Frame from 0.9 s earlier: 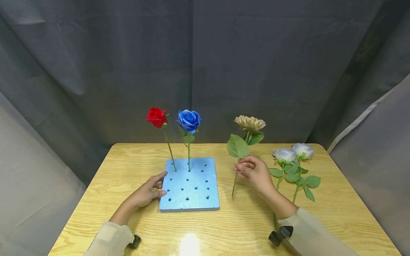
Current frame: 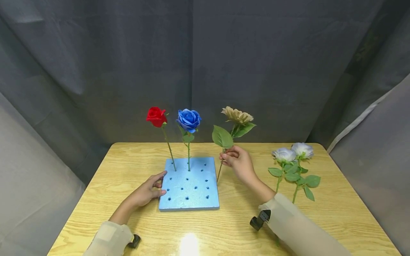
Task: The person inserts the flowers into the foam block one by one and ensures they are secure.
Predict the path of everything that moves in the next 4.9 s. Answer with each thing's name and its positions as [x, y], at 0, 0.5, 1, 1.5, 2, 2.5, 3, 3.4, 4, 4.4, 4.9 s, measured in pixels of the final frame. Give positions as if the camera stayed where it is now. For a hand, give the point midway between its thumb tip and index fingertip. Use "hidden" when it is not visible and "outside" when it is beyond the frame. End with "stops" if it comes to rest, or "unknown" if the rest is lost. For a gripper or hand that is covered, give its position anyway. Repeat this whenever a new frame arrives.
cream sunflower with stem: [228, 139] [218, 135] [211, 135] [207, 136] [206, 139] stops
right hand: [228, 153] [219, 149] [213, 147] [209, 148] [208, 151] [207, 153] [206, 155] [206, 155] [206, 156] [206, 156] [211, 155]

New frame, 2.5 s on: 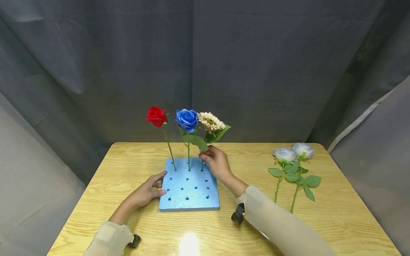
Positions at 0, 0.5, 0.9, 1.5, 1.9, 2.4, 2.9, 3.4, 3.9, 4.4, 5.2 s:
right hand: [207, 153] [205, 155] [206, 155] [206, 156] [205, 156] [210, 155] [218, 159] [227, 163] [240, 168] [256, 172] [277, 179]

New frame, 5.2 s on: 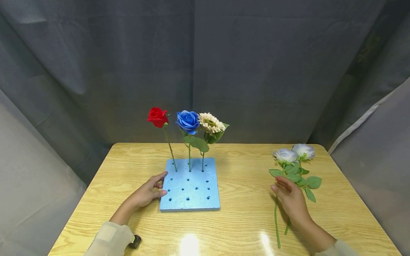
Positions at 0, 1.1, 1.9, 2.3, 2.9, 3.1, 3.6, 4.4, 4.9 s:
white rose with stem: [279, 186] [277, 187] [277, 186] [278, 183] [271, 180] [270, 178] [267, 168] [252, 156] [241, 147]
right hand: [278, 179] [280, 183] [281, 184] [282, 183] [275, 179] [273, 178] [270, 170] [254, 162] [241, 158]

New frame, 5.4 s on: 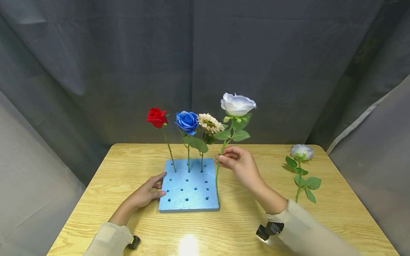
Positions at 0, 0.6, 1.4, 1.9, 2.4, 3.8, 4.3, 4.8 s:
white rose with stem: [225, 142] [208, 141] [191, 142] [188, 143] [187, 144] [185, 145] stops
right hand: [225, 156] [207, 154] [189, 153] [187, 156] [187, 157] [183, 164] stops

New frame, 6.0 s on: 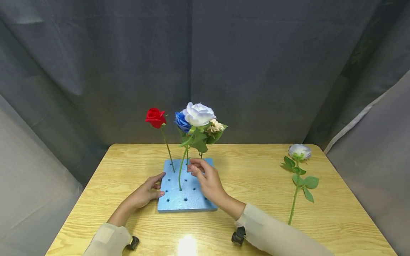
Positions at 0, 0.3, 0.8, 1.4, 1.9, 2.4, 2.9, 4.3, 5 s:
right hand: [197, 163] [205, 165] [222, 170] [247, 174] [277, 175] [295, 180] [303, 184] [301, 192] [300, 191]

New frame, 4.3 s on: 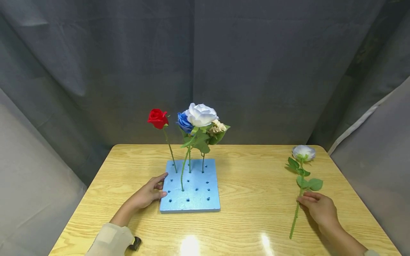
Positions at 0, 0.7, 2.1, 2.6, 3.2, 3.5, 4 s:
white rose with stem: [302, 187] [303, 187] [268, 160] [252, 153] [237, 142] [229, 138] [222, 141]
right hand: [305, 194] [304, 192] [269, 173] [253, 167] [236, 159] [228, 156] [221, 158]

